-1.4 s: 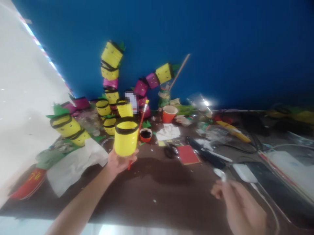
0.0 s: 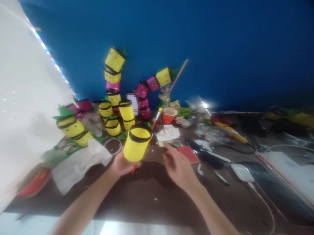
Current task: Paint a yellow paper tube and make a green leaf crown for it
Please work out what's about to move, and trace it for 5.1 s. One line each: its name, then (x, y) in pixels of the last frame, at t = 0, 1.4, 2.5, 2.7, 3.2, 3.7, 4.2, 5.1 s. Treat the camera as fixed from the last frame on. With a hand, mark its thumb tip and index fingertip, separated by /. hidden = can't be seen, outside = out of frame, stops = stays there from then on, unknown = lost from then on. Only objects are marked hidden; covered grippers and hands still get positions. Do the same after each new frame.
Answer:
yellow tube with black rim: (136, 144) (135, 139) (131, 130) stops
red-handled paintbrush: (149, 138) (169, 164) (189, 154) (183, 151) (179, 155) (178, 155) (178, 156) (182, 154)
left hand: (128, 149)/(139, 143) (123, 144)/(134, 139) (121, 139)/(129, 134) (121, 139)/(128, 133) (121, 139)/(128, 133) (121, 139)/(127, 133) (124, 139)/(126, 132) (121, 139)/(130, 133)
right hand: (166, 156)/(163, 144) (164, 151)/(163, 145) (183, 146)/(181, 146) (181, 146)/(179, 151) (171, 148)/(170, 152) (172, 149)/(169, 153) (171, 151)/(168, 154) (174, 147)/(171, 150)

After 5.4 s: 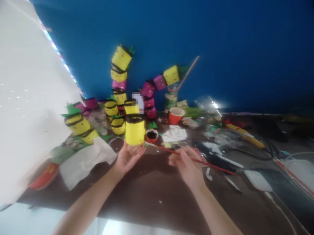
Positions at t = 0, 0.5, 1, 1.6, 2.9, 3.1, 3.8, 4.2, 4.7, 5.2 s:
yellow tube with black rim: (135, 130) (130, 132) (129, 132) (130, 132) (139, 133) stops
red-handled paintbrush: (189, 158) (187, 160) (187, 160) (186, 161) (194, 164) stops
left hand: (127, 140)/(136, 136) (128, 144)/(135, 137) (127, 144)/(136, 137) (128, 144)/(135, 136) (130, 141)/(140, 138) stops
right hand: (182, 152)/(178, 155) (181, 153)/(177, 156) (180, 155)/(177, 157) (178, 155)/(175, 157) (187, 159)/(184, 155) (184, 159)/(182, 154) (185, 160)/(184, 155) (187, 155)/(185, 152) (187, 157)/(185, 153) (184, 159)/(184, 155)

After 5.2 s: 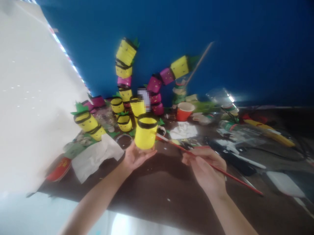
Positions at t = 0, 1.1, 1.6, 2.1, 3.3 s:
yellow tube with black rim: (146, 132) (146, 131) (142, 132) (144, 135) (141, 138)
red-handled paintbrush: (208, 163) (207, 163) (207, 162) (189, 166) (166, 187)
left hand: (136, 139)/(147, 136) (137, 139)/(147, 134) (135, 142)/(145, 135) (138, 146)/(149, 137) (135, 149)/(150, 143)
right hand: (195, 157)/(195, 153) (193, 156)/(192, 153) (193, 154)/(192, 151) (178, 154)/(173, 148) (222, 167)/(211, 166)

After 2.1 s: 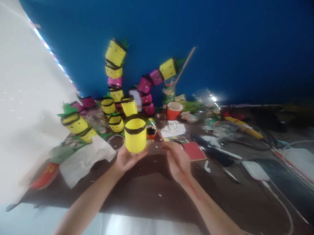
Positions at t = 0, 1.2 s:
red-handled paintbrush: (177, 161) (157, 182)
right hand: (167, 150)/(162, 145) (206, 160)/(197, 159)

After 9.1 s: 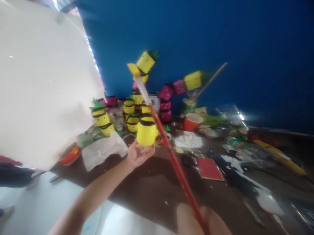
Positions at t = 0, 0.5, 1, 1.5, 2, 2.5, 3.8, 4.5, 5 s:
yellow tube with black rim: (147, 131) (147, 132) (143, 128) (140, 129) (143, 123) (146, 121) (153, 129) (158, 132) (159, 132)
red-handled paintbrush: hidden hidden hidden (191, 147) (197, 146) (204, 143) (201, 155) (202, 157) (203, 158)
left hand: (140, 137)/(147, 133) (139, 136)/(149, 135) (137, 136)/(147, 133) (138, 139)/(149, 137) (135, 132)/(141, 128) (141, 134)/(133, 125) (148, 142)/(144, 131) (149, 146)/(150, 135) (149, 146)/(151, 136)

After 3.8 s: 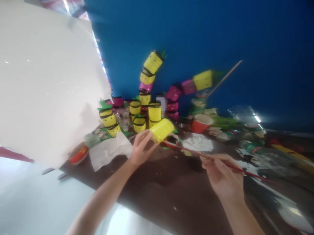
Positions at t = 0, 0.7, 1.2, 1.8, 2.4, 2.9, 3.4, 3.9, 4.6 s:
yellow tube with black rim: (161, 131) (166, 134) (168, 134) stops
red-handled paintbrush: (216, 160) (217, 162) (218, 164) (219, 163) (220, 164) (222, 163) (221, 165) (223, 165) (225, 166)
left hand: (156, 144)/(152, 133) (157, 148)/(158, 138) (157, 148)/(159, 138) (157, 149)/(159, 139) (157, 149)/(159, 138) (157, 149)/(159, 139) (157, 149)/(159, 138) stops
right hand: (215, 160)/(213, 158) (223, 163)/(221, 163) (220, 163)/(218, 163) (221, 162)/(219, 162) (224, 162)/(223, 163) (224, 162)/(223, 164) (223, 161)/(221, 163) (225, 164)/(223, 164) (222, 164)/(220, 164)

